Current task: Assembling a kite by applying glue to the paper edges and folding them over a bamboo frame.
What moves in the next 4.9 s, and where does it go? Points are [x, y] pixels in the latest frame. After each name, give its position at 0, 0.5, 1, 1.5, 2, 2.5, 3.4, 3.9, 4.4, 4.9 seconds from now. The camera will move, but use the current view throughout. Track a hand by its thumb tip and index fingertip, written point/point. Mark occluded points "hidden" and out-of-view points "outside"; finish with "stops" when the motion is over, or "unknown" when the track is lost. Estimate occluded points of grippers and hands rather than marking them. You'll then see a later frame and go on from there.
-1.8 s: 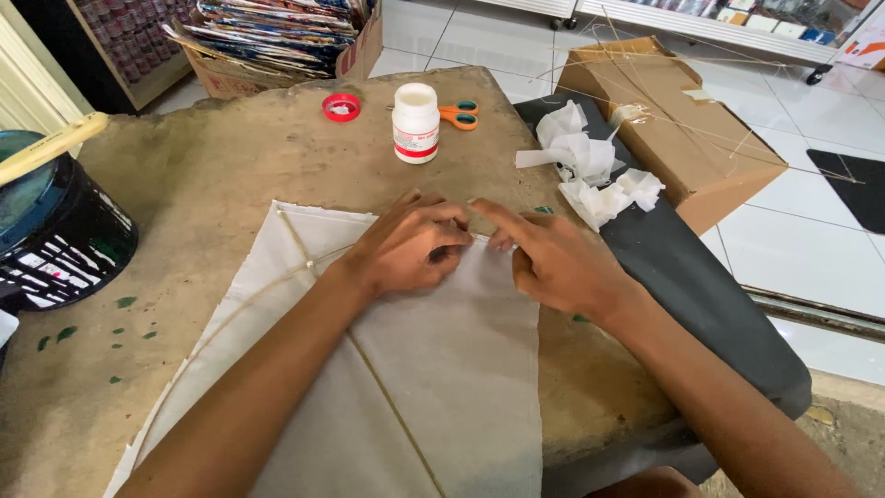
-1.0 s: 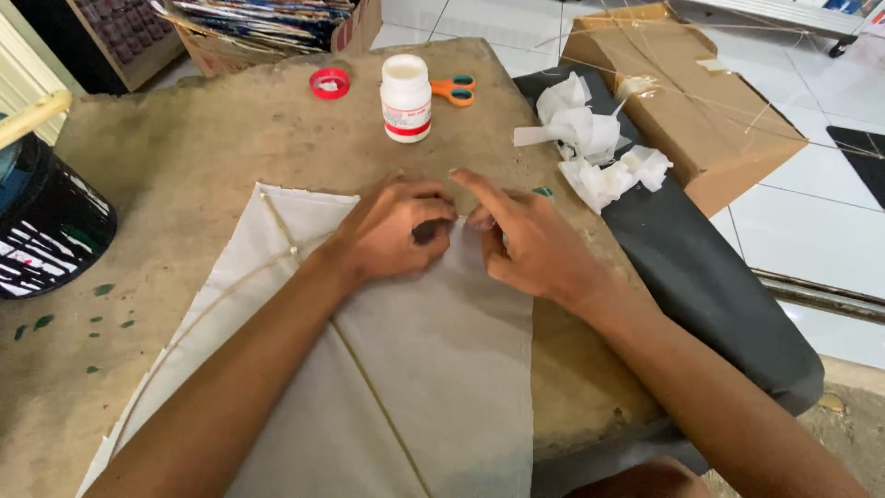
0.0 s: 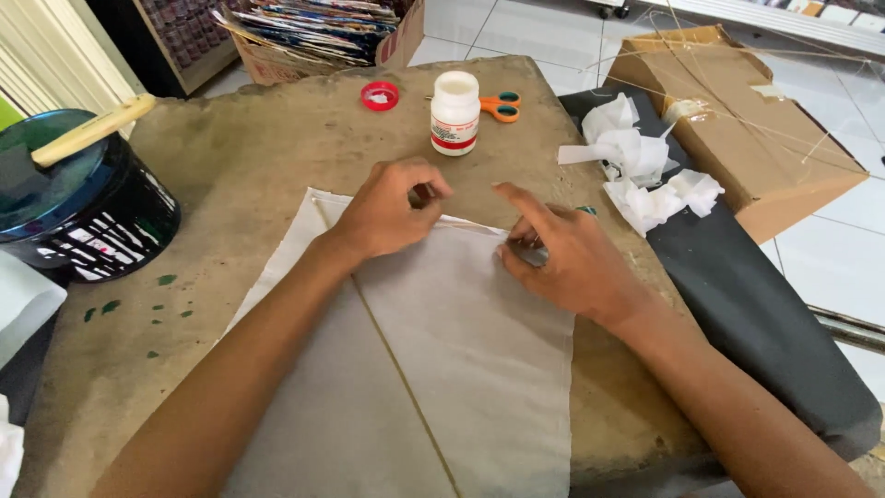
left hand: [434, 201]/[444, 198] [415, 217]/[422, 217] [414, 218]/[418, 216] [418, 222]/[421, 220] [418, 220]/[418, 220] [417, 222]/[415, 221] [416, 223]/[410, 227] [415, 220]/[408, 234] stops
right hand: [506, 254]/[497, 194] [503, 255]/[482, 194] [492, 226]/[464, 182] [476, 234]/[456, 183] [478, 227]/[457, 181] [481, 228]/[447, 190] [481, 232]/[440, 204] [503, 260]/[442, 221] [520, 244]/[477, 188] [507, 251]/[464, 194]

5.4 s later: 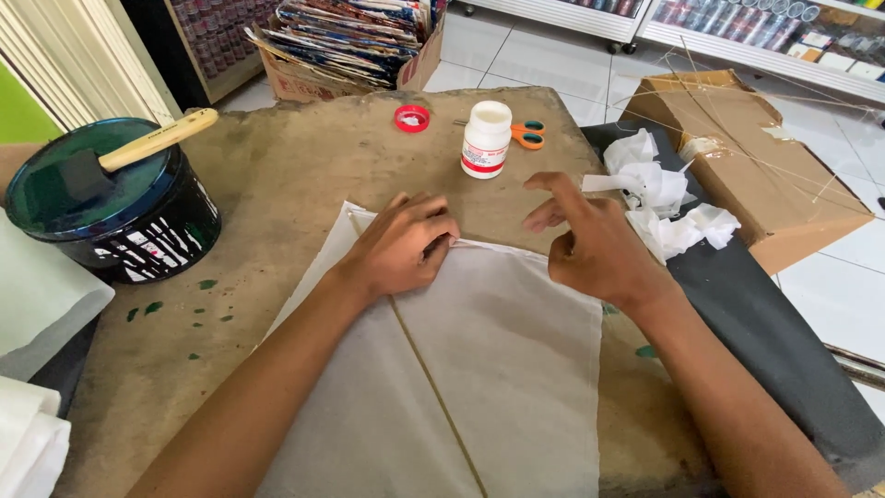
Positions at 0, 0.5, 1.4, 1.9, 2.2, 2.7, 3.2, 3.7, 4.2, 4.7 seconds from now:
left hand: [448, 237]/[441, 249] [437, 233]/[444, 237] [353, 223]/[386, 201] [350, 225]/[381, 222] [354, 223]/[378, 221] [370, 221]/[378, 224] [362, 219]/[377, 221] [356, 219]/[372, 219] [341, 207]/[359, 208] [339, 199]/[359, 204]
right hand: [561, 245]/[525, 188] [464, 258]/[458, 203] [443, 252]/[444, 200] [445, 252]/[439, 204] stops

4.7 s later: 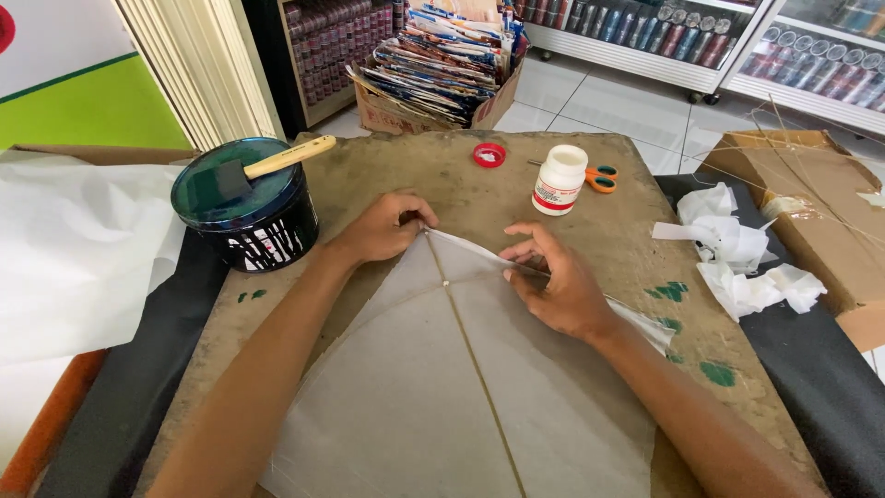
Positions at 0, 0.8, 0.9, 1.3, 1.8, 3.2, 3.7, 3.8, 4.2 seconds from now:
left hand: [420, 219]/[437, 225] [424, 220]/[432, 224] [425, 223]/[431, 225] [438, 234]/[444, 229] [445, 238]/[449, 239] [446, 264]/[440, 257] [450, 269]/[455, 256] [447, 268]/[453, 256] [444, 248]/[443, 243]
right hand: [509, 276]/[506, 234] [509, 276]/[504, 235] [509, 275]/[505, 234] [507, 278]/[505, 238] [507, 278]/[502, 239] [531, 290]/[495, 244] [521, 302]/[482, 249] [527, 305]/[490, 243] [552, 304]/[520, 241]

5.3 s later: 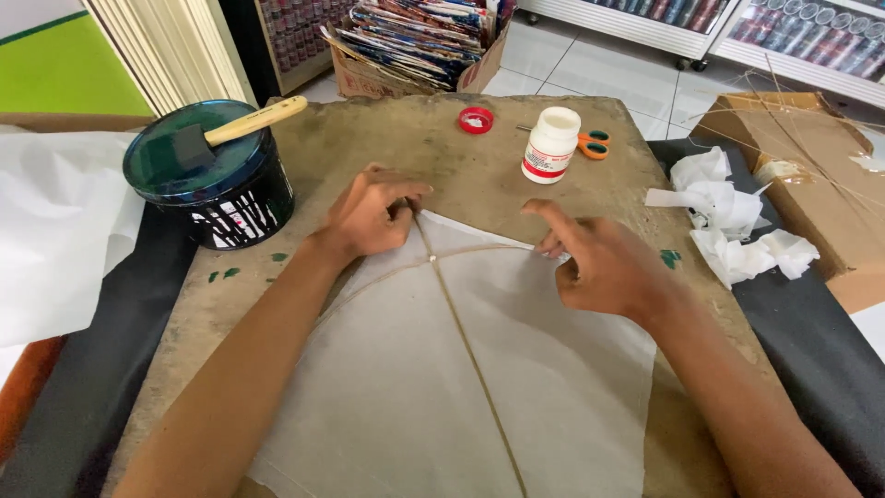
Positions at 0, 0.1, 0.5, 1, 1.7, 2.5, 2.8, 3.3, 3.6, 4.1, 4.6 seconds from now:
white paper kite with bamboo frame: [470, 351] [470, 350] [470, 349] [469, 350] [473, 351] [475, 362] [479, 367] stops
left hand: [403, 200]/[426, 201] [395, 198]/[428, 193] [397, 201]/[425, 187] [391, 193]/[401, 208] [407, 201]/[408, 205] [441, 224]/[430, 222] [501, 239]/[483, 225] [523, 245]/[518, 251] [522, 247]/[519, 250] [518, 247]/[518, 252] [515, 253]/[518, 254]
right hand: [575, 268]/[523, 209] [561, 266]/[519, 206] [503, 259]/[470, 215] [501, 260]/[474, 216] [501, 261]/[474, 217] [512, 265]/[503, 205] [544, 273]/[543, 244] [556, 277]/[548, 252] [586, 262]/[554, 258] [576, 268]/[541, 261] [584, 267]/[549, 257]

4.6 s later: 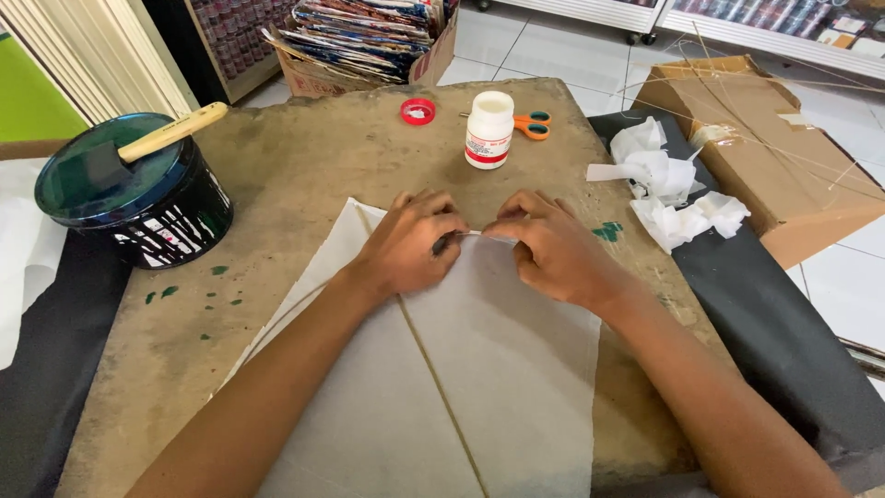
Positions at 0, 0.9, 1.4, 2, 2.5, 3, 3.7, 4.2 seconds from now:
left hand: [457, 240]/[460, 241] [457, 247]/[464, 248] [457, 245]/[466, 247] [455, 244]/[463, 247] [446, 237]/[459, 226] [432, 231]/[459, 207] [431, 230]/[462, 209] [411, 230]/[446, 199]
right hand: [523, 247]/[490, 241] [534, 248]/[499, 242] [543, 247]/[512, 247] [557, 245]/[524, 244] [507, 251]/[474, 233] [503, 251]/[461, 221] [513, 250]/[476, 214] [510, 261]/[467, 222]

